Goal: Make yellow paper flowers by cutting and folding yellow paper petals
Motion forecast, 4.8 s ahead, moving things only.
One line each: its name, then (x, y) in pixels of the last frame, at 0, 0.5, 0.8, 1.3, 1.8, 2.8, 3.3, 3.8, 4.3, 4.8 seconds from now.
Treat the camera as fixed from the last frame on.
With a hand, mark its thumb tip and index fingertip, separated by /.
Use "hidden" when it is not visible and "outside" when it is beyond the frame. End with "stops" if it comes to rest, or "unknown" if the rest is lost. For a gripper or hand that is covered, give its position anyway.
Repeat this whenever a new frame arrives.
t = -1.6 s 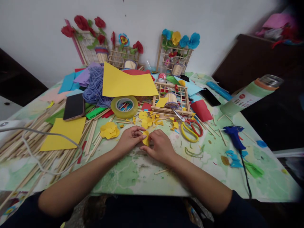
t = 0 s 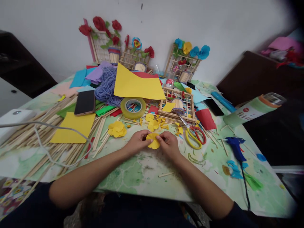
yellow paper flower cutout: (153, 141) (146, 121) (149, 122) (153, 124) stops
small yellow paper cutout: hidden hidden hidden (153, 131) (154, 134) (150, 202) stops
yellow paper flower cutout: hidden hidden hidden hidden hidden hidden (151, 127) (155, 136) (152, 133) (150, 134)
left hand: (156, 141)/(154, 138) (155, 144)/(154, 143) (155, 146)/(155, 148) (153, 135)/(152, 133) (154, 136)/(153, 135) (155, 146)/(155, 149) (149, 132)/(151, 124) (151, 132)/(149, 136) (154, 136)/(150, 139) (152, 132)/(149, 135)
right hand: (158, 136)/(159, 142) (145, 121)/(147, 120) (141, 122)/(142, 122) (155, 128)/(154, 130) (156, 133)/(156, 137) (145, 120)/(143, 121) (156, 128)/(153, 130) (152, 136)/(153, 138) (154, 135)/(153, 138) (150, 136)/(152, 138)

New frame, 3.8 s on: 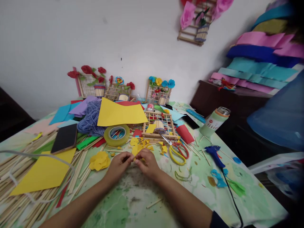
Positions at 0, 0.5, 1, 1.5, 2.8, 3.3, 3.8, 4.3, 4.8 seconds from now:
right hand: (135, 160)/(136, 161) (137, 158)/(137, 162) (134, 160)/(135, 162) (134, 158)/(137, 163) (135, 159)/(135, 160) (137, 158)/(138, 161) (136, 158)/(138, 163) (140, 154)/(141, 161) (136, 157)/(137, 161)

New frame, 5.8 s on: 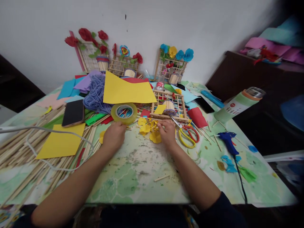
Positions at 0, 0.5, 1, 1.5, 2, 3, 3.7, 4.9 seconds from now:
yellow paper flower cutout: (155, 136) (156, 136) (156, 136) (150, 138) (147, 137) (143, 138) (145, 139) (156, 135)
short thin wooden stick: (161, 126) (161, 124) (159, 126) (143, 135) (142, 137) (143, 135) (144, 138) (140, 136)
right hand: (158, 124)/(157, 126) (162, 123)/(159, 125) (158, 125)/(156, 127) (143, 136)/(144, 138) (143, 138)/(143, 137) (144, 137)/(145, 143) (146, 135)/(150, 143) (161, 127)/(164, 132)

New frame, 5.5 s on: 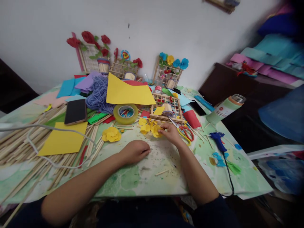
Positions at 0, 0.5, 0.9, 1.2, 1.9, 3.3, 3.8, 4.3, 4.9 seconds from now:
yellow paper flower cutout: (156, 131) (145, 131) (143, 130) (141, 125) (141, 122) stops
small yellow paper sheet: (159, 111) (159, 111) (159, 111) (159, 111) (159, 111) hidden (157, 112) (158, 138) (153, 152)
left hand: (150, 151)/(148, 153) (149, 151)/(147, 153) (149, 151)/(146, 153) (149, 149)/(147, 151) (145, 139)/(145, 135) (142, 136)/(142, 134) (141, 136)/(139, 138) (146, 139)/(149, 132) (149, 152)/(151, 151)
right hand: (157, 130)/(158, 130) (149, 131)/(146, 127) (145, 129)/(143, 127) (141, 121)/(142, 117) (154, 134)/(152, 131) (161, 118)/(157, 111) (160, 120)/(159, 119) (169, 135)/(166, 138) (161, 158)/(158, 154)

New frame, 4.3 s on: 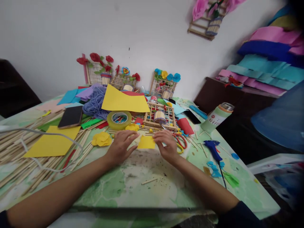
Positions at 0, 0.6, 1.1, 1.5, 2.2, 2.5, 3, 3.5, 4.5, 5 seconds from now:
small yellow paper sheet: (146, 142) (143, 159) (143, 157) (145, 158) (144, 160) (145, 159) (144, 157) (144, 156) (142, 156) (141, 156)
left hand: (135, 144)/(138, 136) (138, 158)/(140, 158) (141, 162)/(139, 162) (139, 161)/(138, 164) (138, 163)/(143, 163) (139, 161)/(142, 164) (139, 160)/(144, 157) (140, 161)/(140, 164) (138, 155)/(134, 159) (137, 154)/(137, 156)
right hand: (156, 139)/(154, 142) (150, 165)/(147, 161) (145, 163)/(148, 163) (149, 164)/(150, 163) (150, 162)/(149, 164) (151, 163)/(147, 163) (151, 160)/(150, 163) (146, 160)/(149, 161) (145, 154)/(149, 157) (145, 155)/(149, 157)

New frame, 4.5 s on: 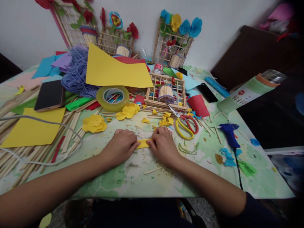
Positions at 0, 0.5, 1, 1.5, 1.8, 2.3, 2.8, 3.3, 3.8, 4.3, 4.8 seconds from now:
left hand: (139, 143)/(134, 147) (137, 142)/(137, 144) (146, 163)/(146, 149) (146, 164)/(146, 150) (145, 164)/(145, 149) (145, 164)/(145, 149) (145, 164)/(144, 148) (145, 162)/(143, 149) (137, 151)/(136, 152) (136, 143)/(138, 142) (139, 144)/(141, 143)
right hand: (148, 141)/(152, 143) (148, 141)/(152, 143) (148, 142)/(152, 143) (148, 140)/(152, 143) (148, 140)/(152, 143) (149, 140)/(152, 138) (151, 138)/(153, 138) (139, 172)/(139, 138) (144, 167)/(144, 136) (151, 144)/(151, 145) (153, 146)/(149, 146)

